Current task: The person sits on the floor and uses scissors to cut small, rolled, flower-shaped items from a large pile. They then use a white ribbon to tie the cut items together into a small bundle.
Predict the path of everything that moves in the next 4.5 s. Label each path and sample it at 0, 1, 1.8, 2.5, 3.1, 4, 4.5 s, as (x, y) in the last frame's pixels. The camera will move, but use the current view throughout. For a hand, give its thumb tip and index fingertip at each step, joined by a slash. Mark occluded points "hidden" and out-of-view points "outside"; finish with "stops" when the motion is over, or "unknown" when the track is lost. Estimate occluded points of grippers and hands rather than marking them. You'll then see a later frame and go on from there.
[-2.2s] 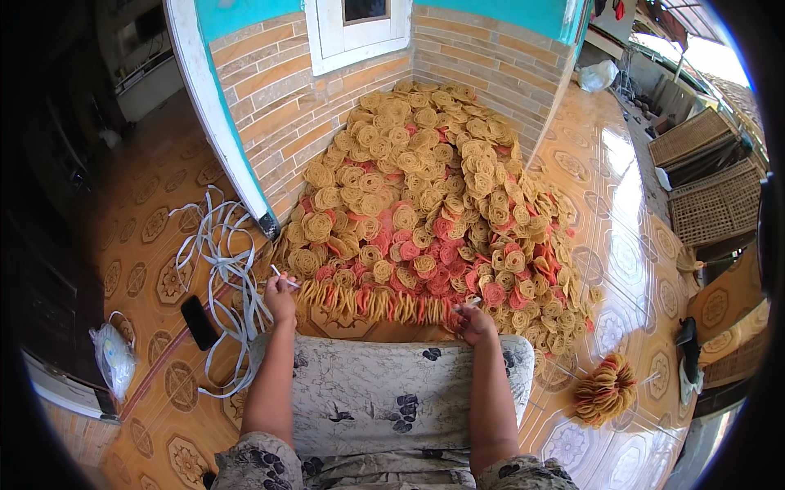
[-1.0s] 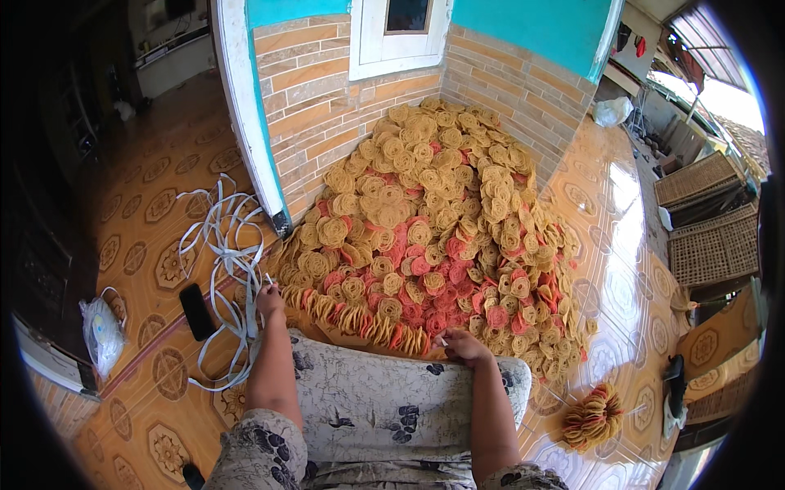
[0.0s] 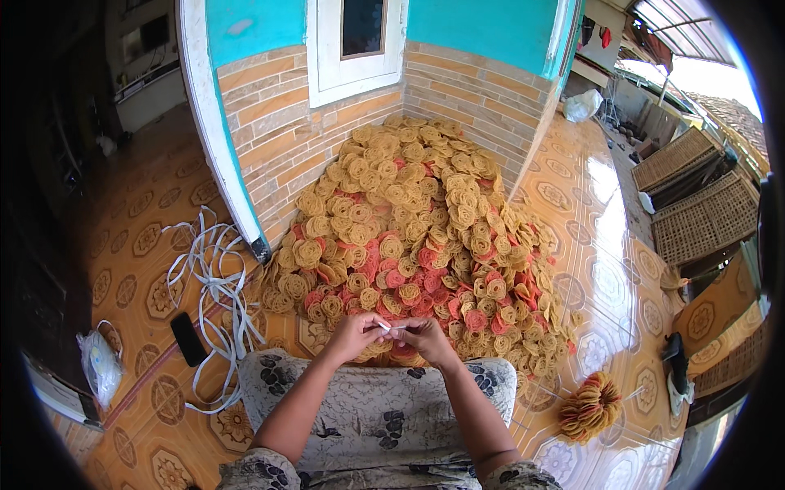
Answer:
string of yellow and red crackers: (390, 350) (402, 351) (405, 333) (412, 354) (406, 348) (405, 339) (379, 346)
left hand: (384, 331)/(389, 328) (393, 325)/(385, 325) (384, 344)/(392, 351) (387, 334)/(389, 328) (379, 324)/(376, 324) (377, 340)/(368, 342) (331, 324)/(363, 331)
right hand: (393, 332)/(387, 329) (399, 322)/(397, 321) (425, 315)/(429, 323) (397, 328)/(398, 328) (396, 330)/(396, 327) (411, 316)/(416, 325) (416, 310)/(399, 317)

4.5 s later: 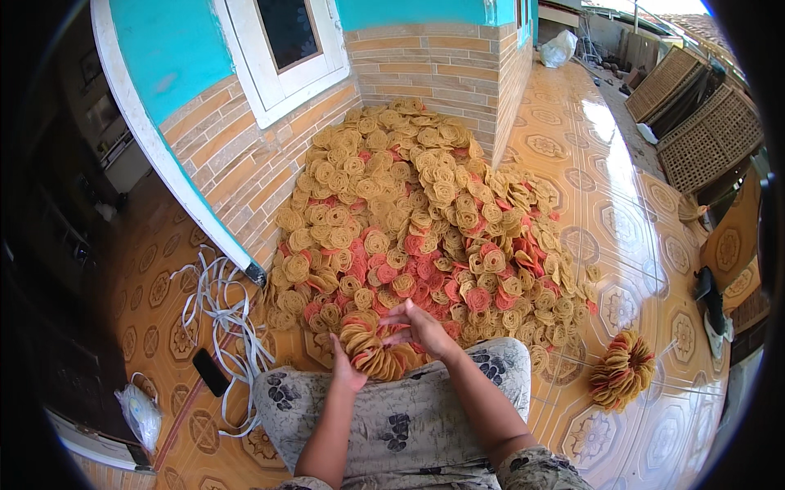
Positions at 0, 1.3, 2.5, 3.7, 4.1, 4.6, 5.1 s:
string of yellow and red crackers: (374, 347) (635, 355) (609, 380) stops
white ribbon strip: hidden hidden (259, 338) (218, 408) (289, 354) (356, 400) (382, 386)
left hand: (329, 333)/(364, 333) (346, 331)/(370, 325) (272, 353)/(276, 349) (213, 400)/(211, 402) (319, 375)/(319, 376) (382, 365)/(387, 365) (388, 381)/(388, 384)
right hand: (407, 303)/(393, 313) (620, 356)/(642, 338) (534, 314)/(538, 303) (469, 340)/(473, 339) (402, 357)/(399, 357) (385, 359)/(382, 362) (421, 322)/(420, 324)

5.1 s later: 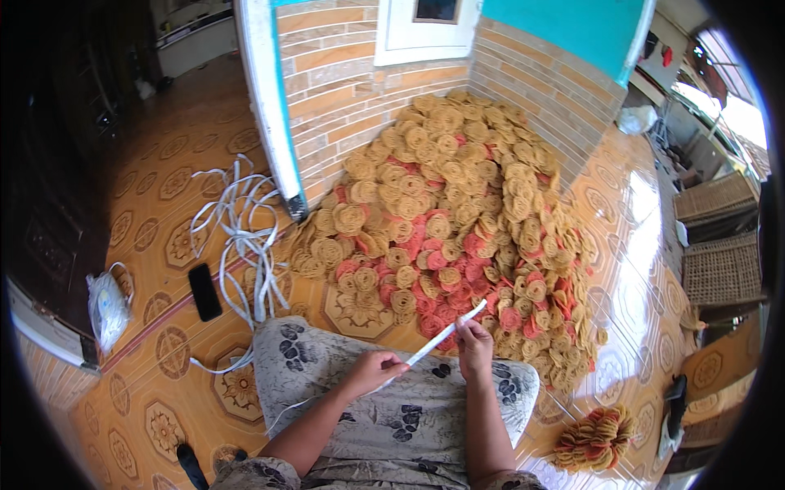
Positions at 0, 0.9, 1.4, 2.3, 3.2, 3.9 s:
white ribbon strip: (399, 371) (383, 387) (392, 401) (389, 404) (394, 400) (396, 398)
left hand: (407, 369)/(403, 371) (434, 336)/(427, 333) (422, 338)/(420, 338) (418, 344)/(417, 342) (430, 341)/(425, 336) (424, 336)/(420, 333)
right hand: (460, 322)/(459, 324) (447, 329)/(441, 328) (443, 331)/(440, 329) (436, 334)/(434, 336) (437, 337)/(436, 338) (428, 341)/(427, 339)

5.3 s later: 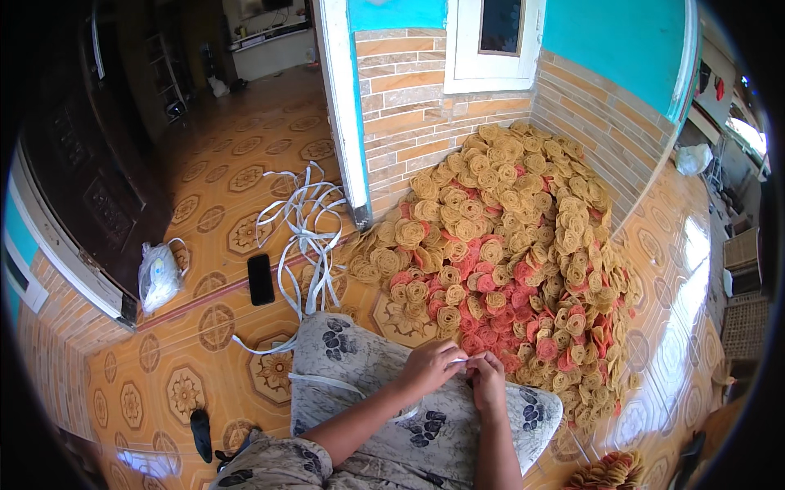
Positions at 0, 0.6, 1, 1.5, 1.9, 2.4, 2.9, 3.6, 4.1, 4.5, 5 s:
white ribbon strip: (408, 413) (420, 407) (420, 405) (420, 405) (406, 409) (419, 401) (416, 367) (422, 372) (417, 368) (420, 370) (421, 373)
left hand: (461, 362)/(461, 356) (457, 352)/(453, 350) (458, 354)/(453, 352) (458, 356)/(455, 352) (458, 360)/(459, 356) (459, 353)/(457, 350) (444, 314)/(444, 316) (450, 322)/(452, 323) (443, 313)/(444, 311) (447, 311)/(448, 311) (452, 311)/(453, 311)
right hand: (472, 359)/(472, 359) (465, 354)/(463, 352) (466, 354)/(462, 354) (466, 354)/(463, 355) (469, 357)/(466, 357) (467, 351)/(466, 352) (452, 323)/(458, 305) (460, 320)/(467, 309) (464, 299)/(467, 297) stops

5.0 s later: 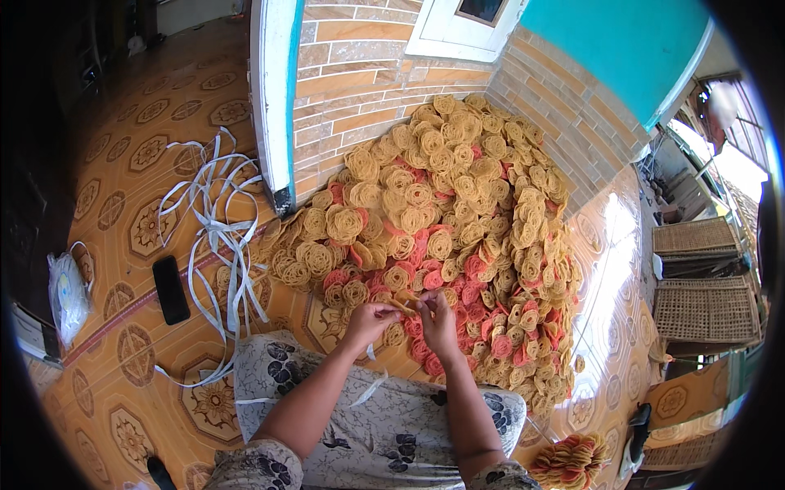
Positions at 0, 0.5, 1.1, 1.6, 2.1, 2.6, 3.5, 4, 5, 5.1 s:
white ribbon strip: (373, 386) (371, 387) (371, 388) (371, 375) (364, 375) (361, 380) (359, 380) stops
left hand: (399, 314)/(398, 312) (403, 323)/(400, 320) (403, 322)/(400, 319) (398, 304)/(396, 295) (388, 309)/(385, 305) (382, 300)/(379, 299) (384, 312)/(382, 306) (383, 312)/(379, 309) (391, 303)/(390, 292) (393, 309)/(393, 299)
right hand: (420, 302)/(424, 299) (420, 311)/(419, 305) (419, 311)/(416, 303) (406, 320)/(416, 312) (394, 295)/(408, 293) (402, 283)/(407, 273) (389, 311)/(394, 301) (397, 300)/(401, 299) (402, 312)/(409, 306) (403, 310)/(413, 305)

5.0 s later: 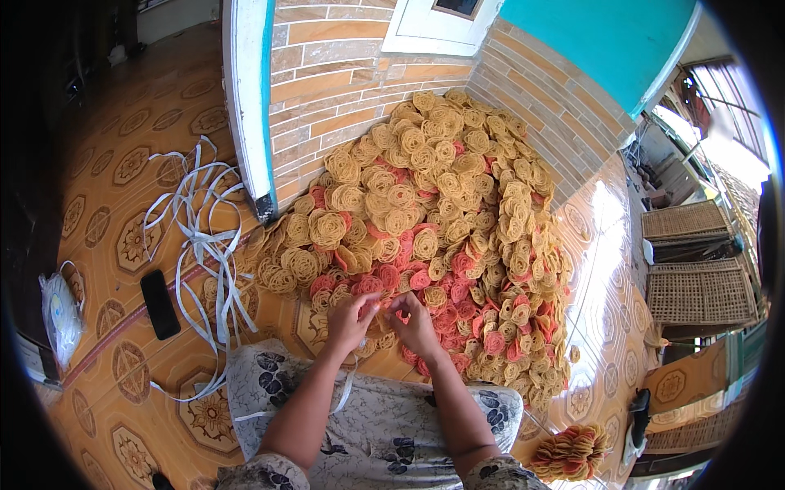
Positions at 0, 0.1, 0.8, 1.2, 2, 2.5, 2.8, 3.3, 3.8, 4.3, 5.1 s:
yellow spiral cracker: hidden hidden hidden hidden (416, 287) (404, 300) (392, 310) hidden hidden hidden hidden
yellow spiral cracker: hidden hidden hidden hidden hidden hidden hidden hidden (395, 310) (394, 316) (394, 326)
left hand: (379, 306)/(377, 295) (382, 311)/(381, 301) (384, 325)/(380, 325) (391, 323)/(391, 321) (389, 321)/(386, 322) (392, 325)/(389, 329) (391, 326)/(389, 328) (376, 327)/(378, 319) (379, 343)/(372, 334) (385, 330)/(380, 331) (387, 335)/(380, 330)
right hand: (391, 314)/(398, 307) (392, 312)/(401, 307) (435, 279)/(436, 268) (416, 308)/(413, 304) (411, 294)/(415, 288) (412, 305)/(408, 302) (402, 319)/(399, 311) (398, 315)/(405, 308) (403, 320)/(403, 306) (401, 325)/(407, 321) (400, 321)/(403, 325)

